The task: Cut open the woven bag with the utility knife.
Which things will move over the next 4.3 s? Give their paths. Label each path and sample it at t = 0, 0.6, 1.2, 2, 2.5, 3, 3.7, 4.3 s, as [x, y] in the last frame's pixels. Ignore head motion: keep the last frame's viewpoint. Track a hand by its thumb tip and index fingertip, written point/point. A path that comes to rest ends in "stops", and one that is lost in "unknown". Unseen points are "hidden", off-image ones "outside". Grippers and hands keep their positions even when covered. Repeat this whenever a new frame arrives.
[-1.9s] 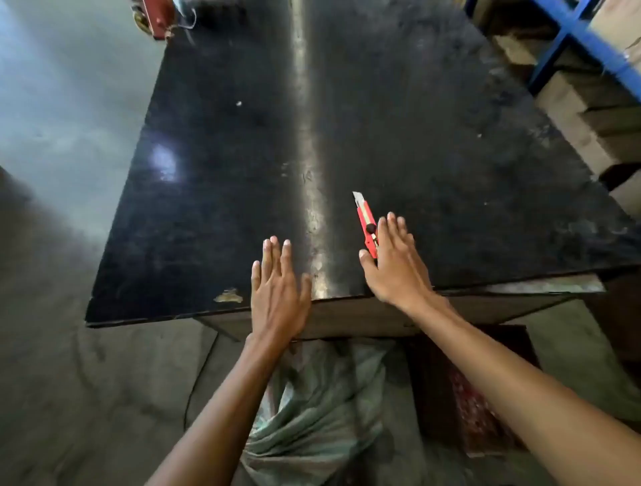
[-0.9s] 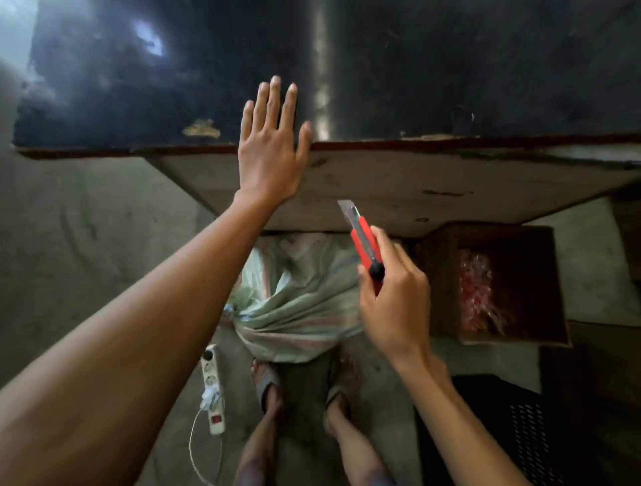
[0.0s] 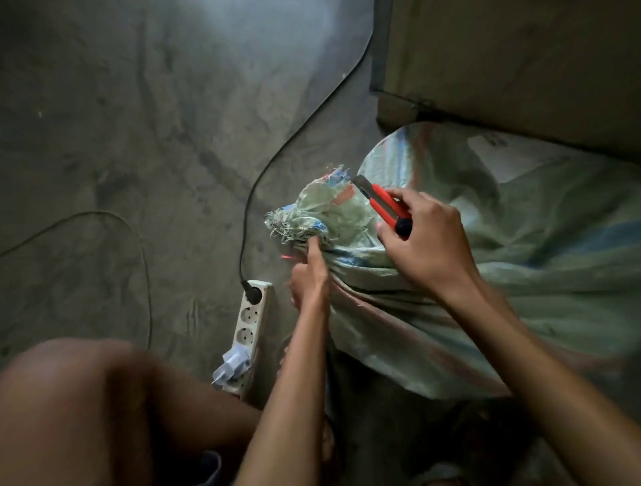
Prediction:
red utility knife: [387, 206] [532, 157] outside outside outside outside outside outside
green striped woven bag: [481, 261] [487, 276] [536, 210] [511, 219] [505, 221] [501, 224] [502, 226] [496, 227]
red plastic tie string: [287, 258] [382, 174] outside [604, 67] [599, 61] [599, 57] stops
left hand: [310, 233]/[319, 266] [447, 185]/[452, 177] outside outside/[604, 34] outside/[640, 28] outside outside outside
right hand: [376, 223]/[380, 194] [518, 175]/[536, 131] unknown

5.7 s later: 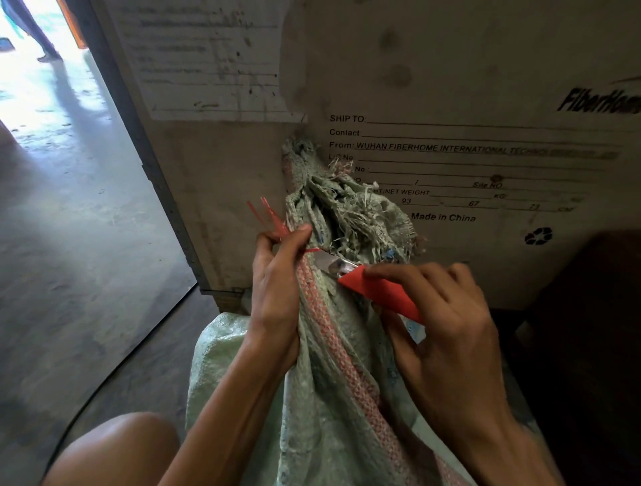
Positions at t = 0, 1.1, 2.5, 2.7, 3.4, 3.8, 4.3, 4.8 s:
red utility knife: [376, 288] [374, 291] [375, 285] [369, 289] [444, 242] [499, 226] [486, 202] [432, 230]
green striped woven bag: [330, 371] [330, 377] [336, 364] [332, 363] [372, 371] [390, 374] [380, 357] [347, 359]
red plastic tie string: [281, 228] [277, 234] [267, 248] [263, 243] [300, 288] [349, 280] [331, 293] [310, 307]
left hand: [308, 222]/[309, 225] [316, 231]/[314, 238] [301, 224]/[305, 231] [298, 222]/[302, 232] [340, 262]/[341, 258] [396, 293]/[389, 280] [349, 214]/[374, 260] [319, 221]/[357, 248]
right hand: [382, 313]/[370, 276] [383, 314]/[376, 277] [377, 303]/[376, 275] [378, 304]/[371, 277] [428, 257]/[444, 236] [489, 232]/[500, 209] [486, 230]/[491, 200] [431, 252]/[428, 222]

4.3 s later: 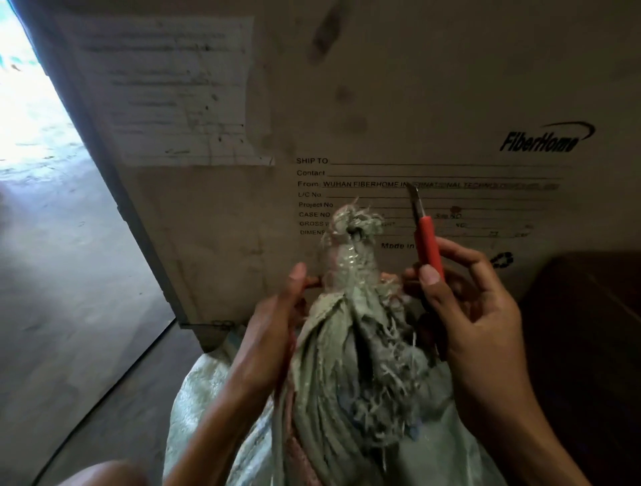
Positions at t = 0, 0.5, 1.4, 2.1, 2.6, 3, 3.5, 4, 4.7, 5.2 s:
red utility knife: [428, 243] [378, 273] [341, 290] [326, 303] [302, 326] [347, 321] [418, 284] [423, 276] [380, 299] [372, 307]
green striped woven bag: [340, 396] [311, 399] [304, 395] [299, 400] [288, 401] [292, 397] [328, 410] [332, 410] [300, 424] [296, 421]
red plastic tie string: [296, 331] [275, 347] [283, 345] [282, 350] [265, 345] [279, 351] [299, 359] [289, 381] [282, 378] [287, 375]
left hand: [304, 259]/[337, 296] [280, 263]/[321, 285] [264, 266]/[301, 277] [259, 269]/[289, 266] [238, 266]/[266, 273] [237, 261]/[278, 295] [305, 280]/[338, 329] [318, 304]/[347, 331] [308, 283]/[268, 290] [252, 264]/[293, 281]
right hand: [429, 269]/[432, 241] [379, 293]/[374, 265] [347, 316]/[338, 287] [331, 334]/[325, 292] [302, 358]/[292, 309] [344, 347]/[340, 317] [360, 318]/[404, 262] [386, 297]/[416, 259] [327, 336]/[365, 282] [349, 320]/[359, 296]

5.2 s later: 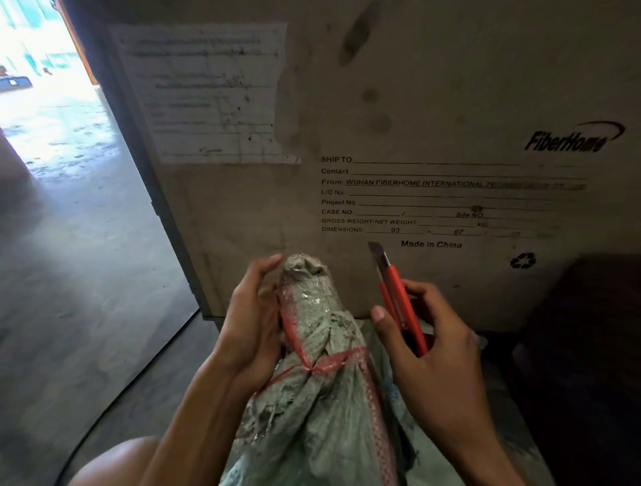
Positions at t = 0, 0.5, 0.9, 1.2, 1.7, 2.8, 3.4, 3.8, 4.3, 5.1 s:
red utility knife: [398, 299] [373, 312] [393, 311] [424, 295] [404, 297] [370, 298] [432, 285] [433, 286] [413, 296] [459, 386]
green striped woven bag: [320, 406] [316, 415] [321, 420] [327, 404] [325, 397] [328, 396] [335, 390] [348, 385] [334, 392] [316, 457]
red plastic tie string: [312, 363] [307, 365] [302, 378] [311, 366] [326, 349] [334, 335] [299, 317] [291, 331] [235, 414] [235, 414]
left hand: [281, 256]/[318, 274] [293, 252]/[314, 271] [334, 291]/[330, 280] [309, 338]/[318, 269] [322, 268]/[336, 272] [314, 267]/[310, 275] [311, 267]/[327, 279] [322, 293]/[342, 310] [304, 266]/[300, 314] [342, 364]/[341, 321]
right hand: [375, 311]/[384, 288] [311, 378]/[353, 293] [351, 356]/[373, 297] [392, 342]/[398, 281] [370, 336]/[387, 280] [369, 314]/[357, 282] [395, 296]/[400, 287] [396, 317]/[396, 287] [374, 320]/[384, 293] [469, 389]/[471, 388]

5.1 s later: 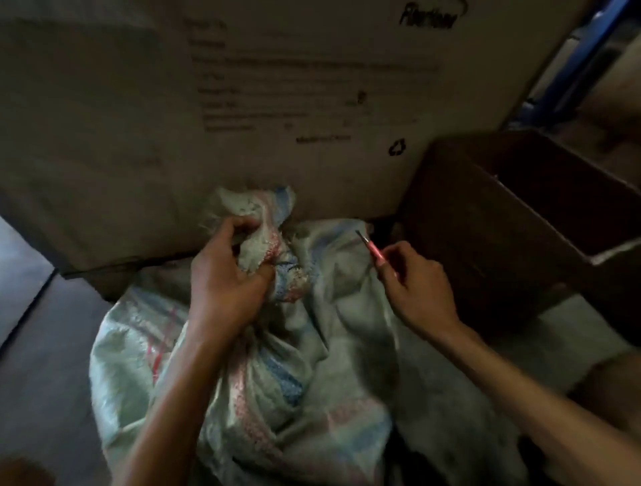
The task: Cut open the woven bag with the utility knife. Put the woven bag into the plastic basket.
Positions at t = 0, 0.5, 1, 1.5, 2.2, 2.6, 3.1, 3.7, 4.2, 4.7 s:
red utility knife: [376, 253] [410, 382] [417, 391] stops
green striped woven bag: [265, 351] [278, 364] [286, 365] [289, 323] [292, 314] [283, 300] [278, 305] [274, 296] [277, 324] [270, 322]
left hand: [271, 265]/[261, 224] [303, 291]/[299, 250] [330, 288]/[302, 223] [319, 269]/[300, 257] [289, 223]/[298, 219] [265, 223]/[266, 231] [253, 230]/[268, 242] [113, 213]/[135, 229] [270, 230]/[269, 251] [196, 217]/[217, 214]
right hand: [380, 257]/[381, 257] [408, 377]/[418, 376] [337, 208]/[334, 249] [383, 138]/[372, 146] [320, 222]/[329, 230] [352, 202]/[364, 203] [322, 209]/[309, 205] [365, 206]/[377, 192] [330, 204]/[327, 183] [310, 229]/[304, 234]

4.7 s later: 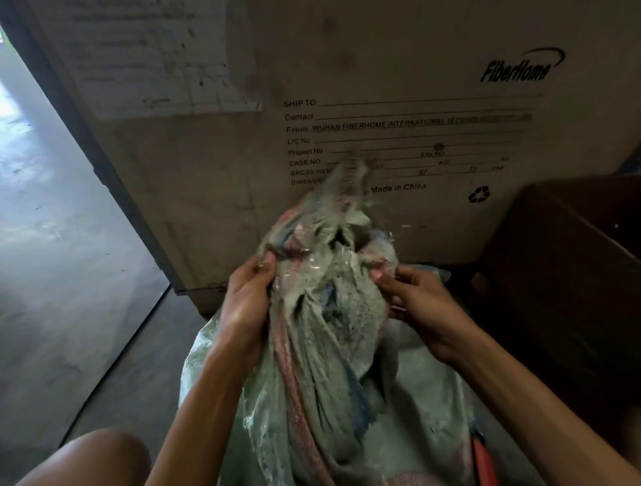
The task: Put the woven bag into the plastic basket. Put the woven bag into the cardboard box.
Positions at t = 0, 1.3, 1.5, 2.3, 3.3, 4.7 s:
green striped woven bag: [325, 361] [335, 356] [338, 346] hidden hidden outside
left hand: [271, 256]/[289, 254] [342, 297]/[283, 288] [331, 298]/[307, 337] unknown
right hand: [371, 274]/[365, 278] [368, 339]/[371, 293] [379, 314]/[365, 310] unknown

